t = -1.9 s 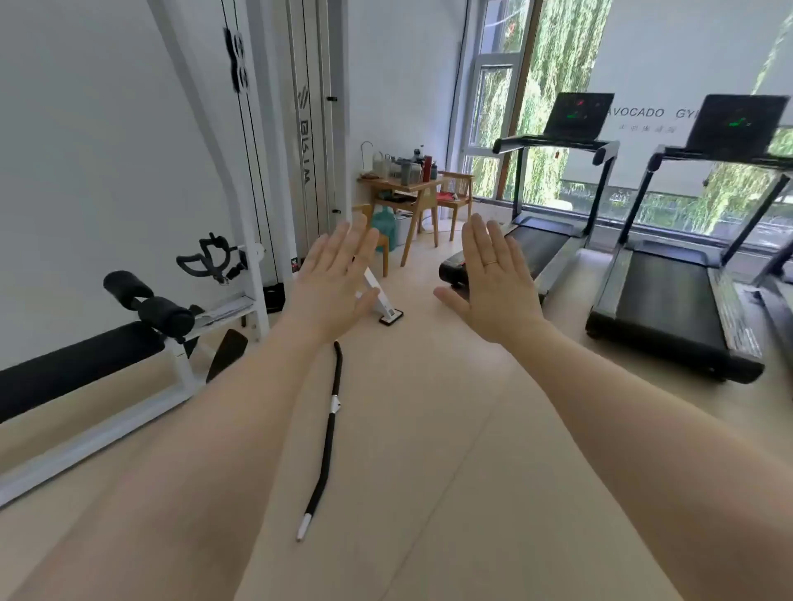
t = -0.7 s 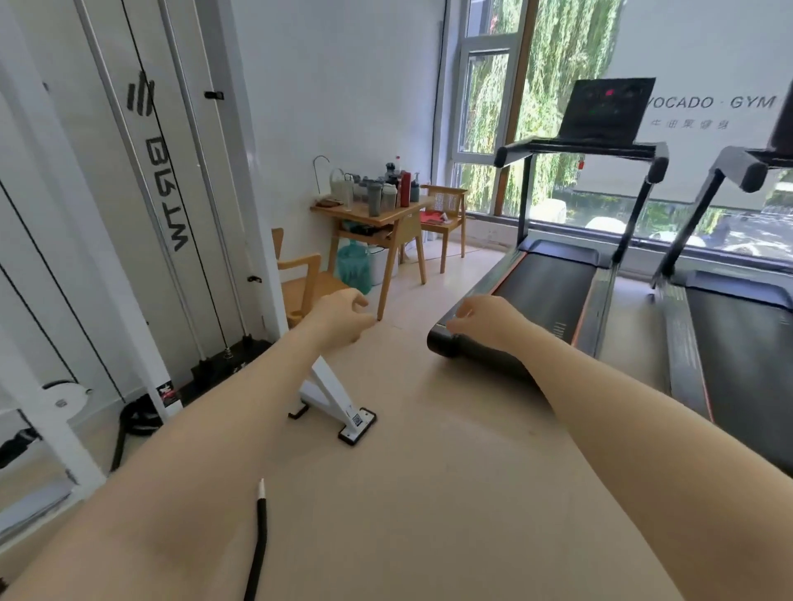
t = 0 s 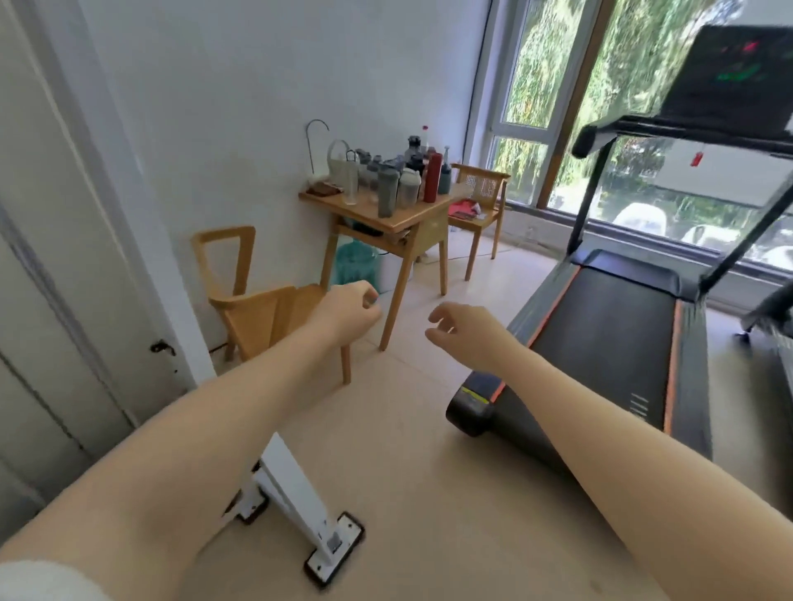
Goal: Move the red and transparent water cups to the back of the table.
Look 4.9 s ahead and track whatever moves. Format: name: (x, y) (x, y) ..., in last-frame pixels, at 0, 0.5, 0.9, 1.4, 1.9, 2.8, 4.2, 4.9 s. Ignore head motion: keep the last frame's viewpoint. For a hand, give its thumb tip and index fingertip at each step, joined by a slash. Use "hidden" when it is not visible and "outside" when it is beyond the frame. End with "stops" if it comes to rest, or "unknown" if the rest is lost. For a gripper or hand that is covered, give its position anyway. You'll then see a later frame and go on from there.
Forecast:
red thermos bottle: (431, 177) (431, 177) (431, 177) (431, 177) (431, 177) (431, 177) (433, 175) (428, 111)
clear shaker with gray lid and black lettering: hidden hidden hidden (430, 157) (430, 157) (430, 157) (432, 157) (438, 103)
left hand: (382, 303)/(380, 296) (418, 193)/(416, 191) (403, 168)/(400, 166) (396, 165)/(390, 152) (401, 174)/(387, 166) (407, 164)/(391, 159) (443, 160)/(432, 149) (438, 92)/(431, 84)
right hand: (427, 328)/(427, 318) (458, 190)/(458, 193) (430, 167)/(428, 164) (409, 151)/(408, 149) (392, 153)/(389, 152) (419, 139)/(414, 139) (430, 159)/(426, 148) (436, 95)/(430, 86)

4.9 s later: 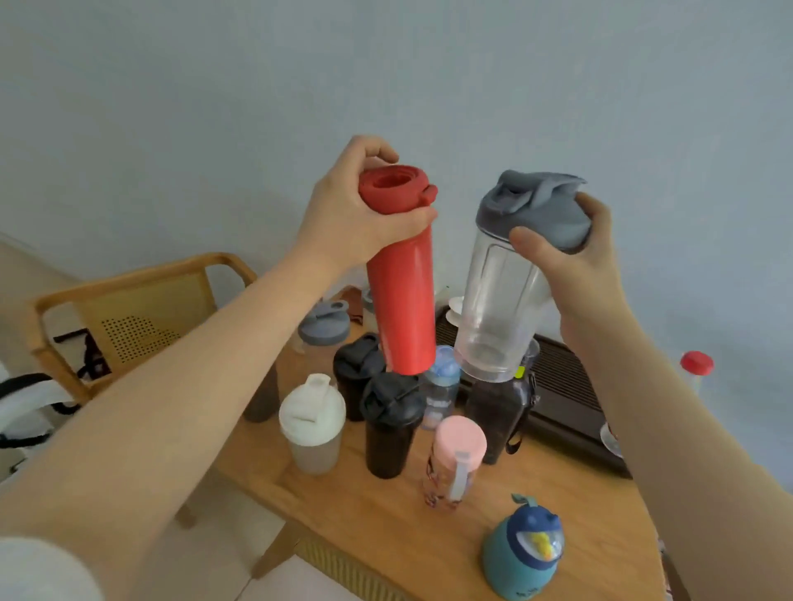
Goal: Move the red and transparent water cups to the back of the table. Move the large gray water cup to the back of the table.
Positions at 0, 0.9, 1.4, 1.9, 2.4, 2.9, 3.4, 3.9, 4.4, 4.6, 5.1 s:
red thermos bottle: (401, 273) (279, 160) (303, 248) (309, 260) (311, 259) (317, 262) (321, 263) (335, 266) stops
clear shaker with gray lid and black lettering: (514, 275) (337, 182) (335, 247) (342, 275) (343, 265) (347, 270) (350, 277) (355, 281) (358, 285) stops
clear shaker with gray lid and red lettering: (378, 308) (378, 308) (378, 308) (378, 308) (378, 308) (382, 306) (395, 302) stops
large smoky gray bottle: (499, 409) (499, 409) (499, 409) (499, 409) (499, 409) (499, 409) (499, 409) (499, 409) (499, 409) (499, 409) (491, 374)
left hand: (437, 216)/(403, 161) (301, 141)/(303, 107) (319, 244)/(334, 220) (322, 259)/(335, 233) (318, 263)/(332, 244) (316, 275)/(336, 259) (316, 282)/(336, 263) (321, 283)/(343, 266) (343, 238)/(352, 235) (382, 271)/(397, 269) (411, 314)/(427, 290)
right hand: (508, 231)/(560, 192) (334, 162)/(390, 142) (329, 254)/(359, 221) (342, 288)/(351, 254) (348, 263)/(373, 244) (373, 305)/(395, 263) (339, 292)/(351, 261) (338, 297)/(358, 253) (395, 273)/(405, 282) (475, 333)/(526, 323) (481, 329)/(530, 319)

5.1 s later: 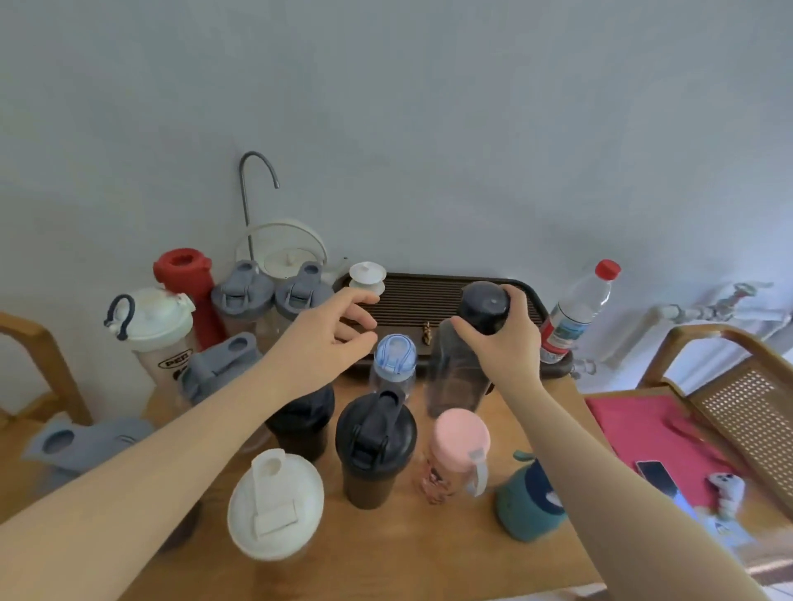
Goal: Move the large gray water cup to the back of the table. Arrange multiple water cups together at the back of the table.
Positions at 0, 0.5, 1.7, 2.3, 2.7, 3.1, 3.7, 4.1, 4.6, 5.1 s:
red thermos bottle: (192, 288) (192, 288) (192, 288) (175, 302) (140, 329) (143, 325) (119, 322) (106, 315) (112, 320) (81, 336)
large smoky gray bottle: (463, 353) (394, 190) (38, 235) (70, 243) (115, 263) (165, 283) (180, 276) stops
clear shaker with white lid and navy loop: (161, 337) (161, 337) (149, 381) (153, 384) (153, 384) (153, 384) (153, 384) (153, 384) (140, 387) (175, 349)
left hand: (377, 332)/(382, 293) (420, 249)/(360, 166) (81, 270)/(44, 229) (106, 274)/(74, 235) (136, 291)/(118, 255) (181, 321)/(160, 283) (173, 321)/(185, 270) (152, 305)/(152, 264) (148, 336)/(146, 281) (123, 351)/(127, 292)
right hand: (451, 314)/(493, 284) (350, 42)/(388, 17) (120, 395)/(119, 333) (150, 289)/(180, 248) (132, 326)/(136, 280) (150, 325)/(135, 285) (116, 328)/(125, 279) (106, 291)/(149, 259) (111, 406)/(128, 327) (139, 354)/(189, 286)

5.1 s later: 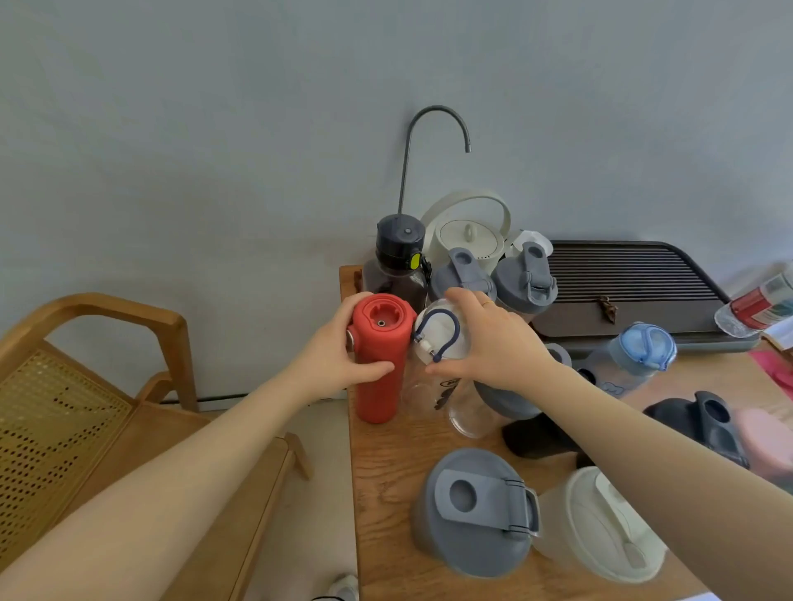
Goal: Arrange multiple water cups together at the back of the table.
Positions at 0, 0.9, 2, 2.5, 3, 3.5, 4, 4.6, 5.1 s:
red thermos bottle: (380, 357) (452, 373) stops
clear shaker with white lid and navy loop: (436, 357) (457, 350) (473, 335) (473, 335) (473, 335) (481, 354) (499, 371) (478, 355) (469, 339)
plain clear shaker with gray lid: (496, 399) (507, 409) (516, 413) (526, 415) (526, 399) (522, 384) (534, 363) (530, 353) (541, 346)
small black shaker: (545, 429) (545, 429) (545, 429) (545, 429) (569, 452) (582, 452) stops
left hand: (394, 365)/(384, 295) (467, 365)/(464, 276) (527, 435)/(558, 374) (572, 453)/(546, 360) (556, 422)/(543, 346) (505, 381)/(494, 287) (495, 387)/(517, 316) (476, 360)/(512, 297) (623, 429)/(631, 388)
right hand: (423, 370)/(442, 284) (536, 436)/(492, 349) outside/(589, 498) (649, 570)/(605, 466) (602, 490)/(563, 401) (522, 416)/(508, 313) (532, 378)/(530, 295) (523, 367)/(540, 278) (658, 374)/(633, 342)

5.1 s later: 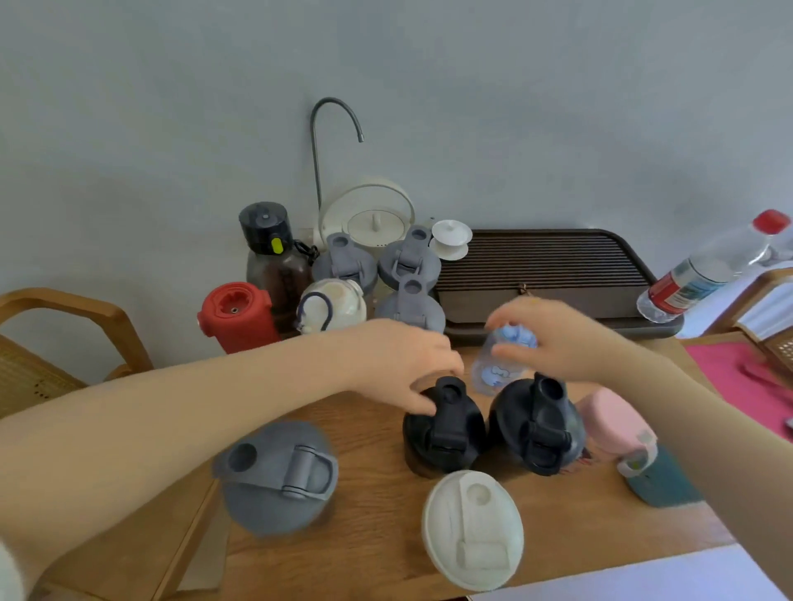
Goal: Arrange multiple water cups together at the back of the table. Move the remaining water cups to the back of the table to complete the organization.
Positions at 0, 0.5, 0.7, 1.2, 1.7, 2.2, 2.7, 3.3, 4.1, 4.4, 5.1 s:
dark gray shaker with white lettering: (279, 478) (279, 478) (299, 481) (287, 416) (276, 404) (265, 402) (265, 402) (277, 407) (261, 398) stops
small black shaker: (444, 429) (439, 424) (430, 427) (371, 434) (342, 409) (346, 409) (346, 409) (346, 409) (357, 408) (334, 381) (334, 381)
tall black shaker: (534, 425) (534, 425) (534, 425) (534, 425) (534, 425) (534, 425) (534, 425) (534, 425) (534, 425) (522, 444) (464, 427)
left hand: (440, 401)/(465, 363) (416, 405)/(412, 370) (362, 514)/(339, 396) (296, 436)/(289, 353) (277, 419)/(274, 341) (235, 317)/(197, 294) (245, 317)/(252, 304) (307, 399)/(289, 346) (369, 445)/(376, 420) (509, 570)/(501, 464) (426, 456)/(439, 409)
right hand: (490, 349)/(481, 320) (445, 433)/(435, 375) (440, 469)/(418, 389) (368, 452)/(352, 392) (335, 417)/(337, 355) (304, 363)/(355, 298) (301, 330)/(338, 277) (390, 403)/(385, 371) (490, 421)/(474, 352) (541, 484)/(493, 389) (474, 431)/(459, 374)

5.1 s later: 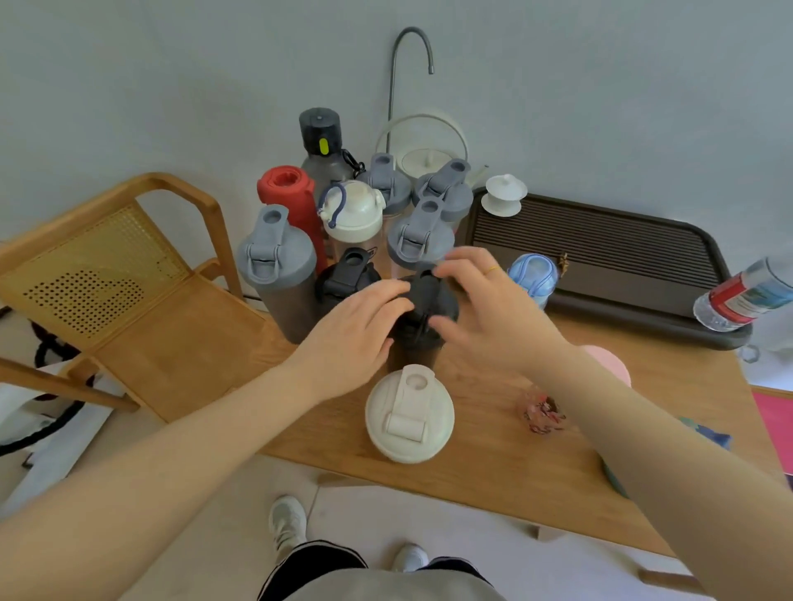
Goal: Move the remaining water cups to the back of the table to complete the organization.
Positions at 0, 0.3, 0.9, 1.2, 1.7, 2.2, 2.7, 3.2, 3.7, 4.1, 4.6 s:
frosted shaker with white lid: (409, 414) (409, 414) (460, 365) (454, 359) (459, 357) (459, 357) (459, 357) (459, 357) (459, 357) (468, 362) (470, 358)
small clear blue bottle: (530, 280) (530, 280) (530, 280) (530, 280) (530, 280) (516, 300) (485, 287) (488, 279) (469, 279) stops
cup with pink lid: (580, 384) (580, 384) (580, 384) (580, 384) (572, 387) (593, 315) (524, 289) stops
teal kids' bottle with navy lid: (663, 456) (663, 456) (663, 456) (663, 456) (663, 456) (663, 456) (663, 456) (663, 456) (663, 456) (604, 429) (529, 357)
left hand: (387, 339)/(407, 301) (396, 356)/(434, 313) (401, 338)/(433, 289) (393, 349)/(420, 296) (505, 312)/(522, 283) (532, 293)/(557, 267) (485, 289)/(495, 252) (510, 293)/(504, 256) (528, 365)/(540, 322) (478, 373)/(504, 315) (488, 371)/(496, 310)
right hand: (427, 321)/(432, 273) (412, 429)/(404, 368) (457, 399)/(460, 327) (448, 388)/(452, 308) (556, 383)/(601, 338) (588, 322)/(617, 272) (519, 295)/(520, 243) (509, 302)/(528, 234) (655, 430)/(706, 391) (605, 444)/(636, 396) (527, 376)/(548, 306)

